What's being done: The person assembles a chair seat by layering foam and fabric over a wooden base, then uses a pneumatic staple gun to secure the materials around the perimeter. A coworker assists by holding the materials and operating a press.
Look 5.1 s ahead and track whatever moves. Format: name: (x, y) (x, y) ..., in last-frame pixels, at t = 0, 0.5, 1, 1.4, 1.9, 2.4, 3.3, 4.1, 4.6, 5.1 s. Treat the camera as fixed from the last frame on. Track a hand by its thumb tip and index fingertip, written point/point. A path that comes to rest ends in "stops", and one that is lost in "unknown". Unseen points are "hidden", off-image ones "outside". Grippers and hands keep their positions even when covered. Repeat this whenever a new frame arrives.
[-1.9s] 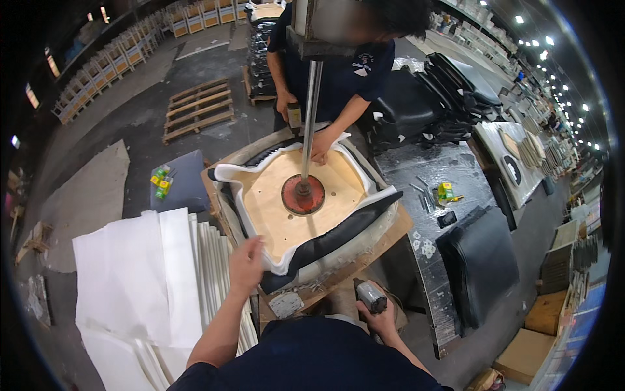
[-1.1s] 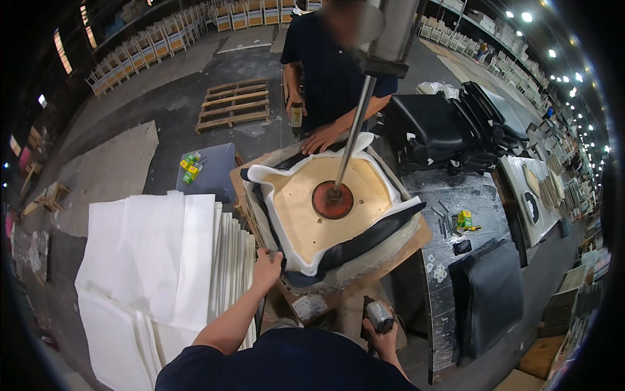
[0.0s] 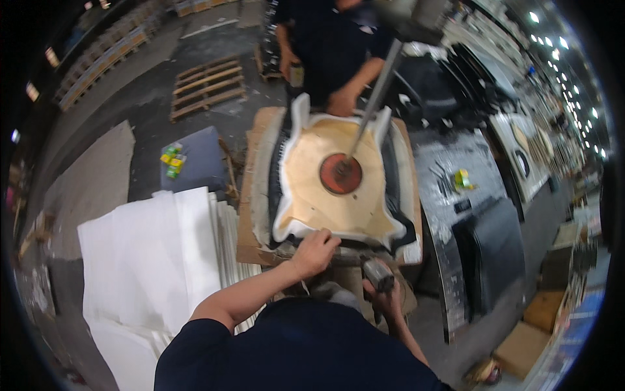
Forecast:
grey pneumatic staple gun: (377, 275) (393, 262) (395, 259) (393, 237) (394, 227) (393, 228) (394, 227) (357, 241) (354, 240) (394, 237)
left hand: (333, 251)/(338, 241) (358, 243)/(360, 233) (365, 239)/(358, 236) (372, 233)/(365, 233) (375, 233)/(371, 232) (340, 247)/(339, 242) (333, 244)/(324, 245) (337, 240)/(330, 243) (334, 240)/(329, 238) (370, 234)/(365, 223)
right hand: (363, 283)/(375, 261) (379, 266)/(390, 248) (383, 264)/(392, 250) (383, 237)/(384, 237) (383, 230)/(384, 231) (380, 229)/(384, 231) (379, 230)/(386, 230) (343, 242)/(349, 248) (343, 243)/(348, 242) (382, 238)/(385, 240)

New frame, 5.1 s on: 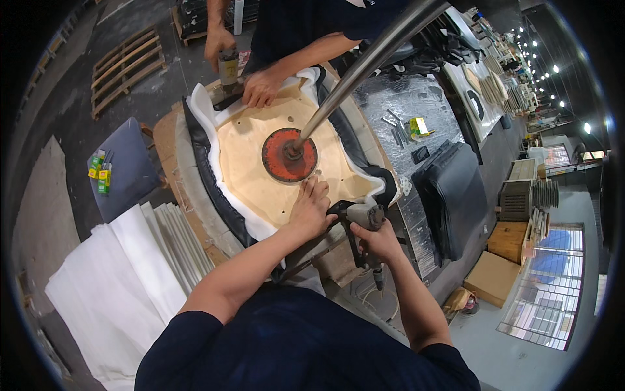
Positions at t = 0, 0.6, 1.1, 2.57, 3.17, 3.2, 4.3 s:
grey pneumatic staple gun: (364, 221) (360, 211) (363, 213) (343, 221) (338, 224) (337, 222) (329, 230)
left hand: (334, 216)/(327, 204) (335, 213)/(330, 210) (330, 215)/(325, 211) (318, 220)/(315, 214) (314, 220)/(312, 208) (314, 219)/(312, 207) (299, 225)/(295, 192)
right hand: (351, 224)/(354, 224) (347, 218)/(351, 212) (350, 219)/(353, 215) (331, 231)/(335, 223) (324, 232)/(327, 224) (323, 230)/(327, 223) (316, 236)/(319, 233)

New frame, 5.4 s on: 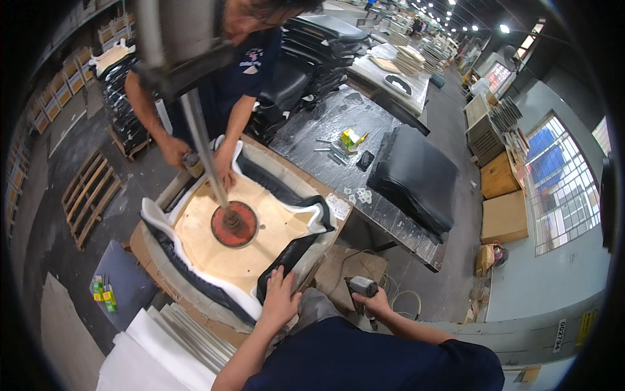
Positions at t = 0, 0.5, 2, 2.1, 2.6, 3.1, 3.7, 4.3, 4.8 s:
grey pneumatic staple gun: (361, 290) (372, 246) (353, 189) stops
black upholstered chair seat with plywood base: (237, 232) (272, 202) (255, 199) (242, 218) (241, 223) (243, 217) (257, 216) (264, 214) (208, 116)
left hand: (301, 295)/(291, 271) (296, 257)/(293, 258) (298, 254)/(296, 258) (295, 255)/(293, 259) (276, 272)/(276, 277) (276, 273)/(276, 278) (275, 273)/(272, 278) (292, 271)/(288, 263) (306, 265)/(291, 261)
right hand: (351, 293)/(357, 285) (369, 247)/(372, 246) (291, 189)/(288, 176) (282, 199)/(276, 182) (282, 201)/(274, 185) (285, 196)/(277, 185) (291, 209)/(286, 210) (397, 220)/(393, 221) (408, 202)/(409, 203)

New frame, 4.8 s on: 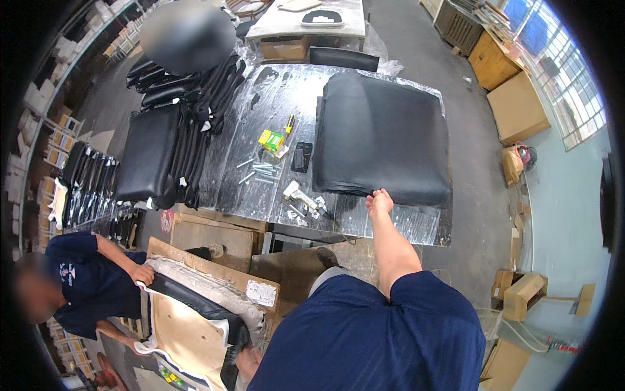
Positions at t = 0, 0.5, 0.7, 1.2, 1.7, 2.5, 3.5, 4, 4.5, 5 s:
black vinyl cover sheet: (383, 137) (381, 136) (370, 143) (359, 130) (358, 128) (359, 131) (359, 133) (350, 129) (355, 133) (349, 141)
left hand: (259, 347)/(249, 343) (263, 348)/(249, 342) (266, 348)/(252, 343) (249, 310)/(234, 308) (252, 311)/(233, 310) (256, 317)/(237, 318) (254, 318)/(236, 321) (260, 321)/(243, 324) (257, 318)/(238, 320) (257, 319)/(234, 321)
right hand: (375, 189)/(379, 186) (376, 192)/(378, 191) (381, 194)/(381, 190) (374, 181)/(380, 185) (370, 177)/(375, 183) (373, 175)/(377, 183) (420, 142)/(414, 150) (454, 86)/(450, 91) (426, 16)/(428, 23) (351, 78)/(354, 79)

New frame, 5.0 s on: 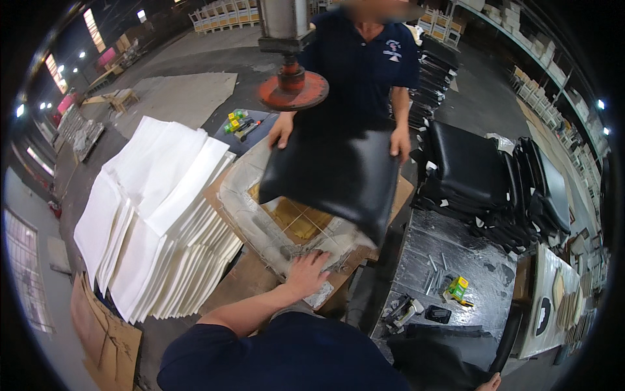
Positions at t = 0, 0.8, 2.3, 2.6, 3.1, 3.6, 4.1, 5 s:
black vinyl cover sheet: (444, 360) (336, 240) (300, 233) (293, 217) (308, 200) stops
left hand: (326, 273)/(329, 251) (288, 253)/(288, 244) (227, 225)/(227, 222) (211, 189)/(213, 191) (235, 150)/(236, 155) (235, 154)/(230, 152) (232, 193)/(232, 192) (229, 240)/(230, 243)
right hand: (499, 370)/(496, 371) (320, 185)/(318, 189) (390, 193)/(391, 188) (393, 164)/(394, 162) (379, 128)/(383, 132) (375, 143)/(382, 140) (386, 209)/(393, 211) (388, 235)/(390, 237)

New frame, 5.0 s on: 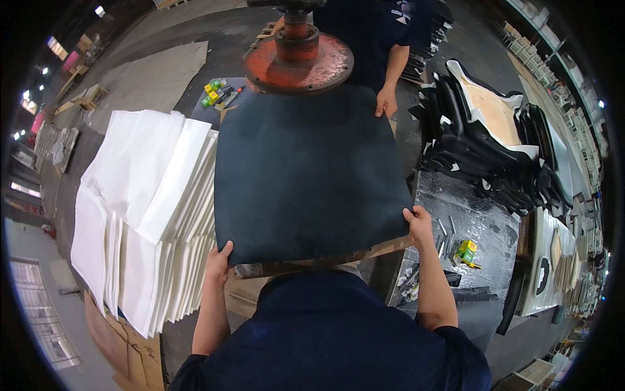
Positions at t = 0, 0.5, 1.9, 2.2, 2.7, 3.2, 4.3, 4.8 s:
black vinyl cover sheet: (311, 179) (310, 178) (301, 168) stops
plywood seat board with white foam backing: (89, 235) (89, 235) (89, 235) (89, 235) (86, 244) (101, 248) (61, 231) (63, 202)
left hand: (231, 237)/(233, 239) (236, 244)/(240, 242) (238, 293)/(241, 283) (131, 247)/(116, 248) (98, 243)/(95, 239) (131, 262)/(113, 247) (33, 224)/(33, 223) unknown
right hand: (402, 208)/(404, 210) (404, 203)/(405, 204) (424, 201)/(429, 196) (342, 192)/(347, 184) (279, 215)/(284, 209) (259, 206)/(262, 201) (242, 209)/(242, 206) (157, 157)/(156, 157)

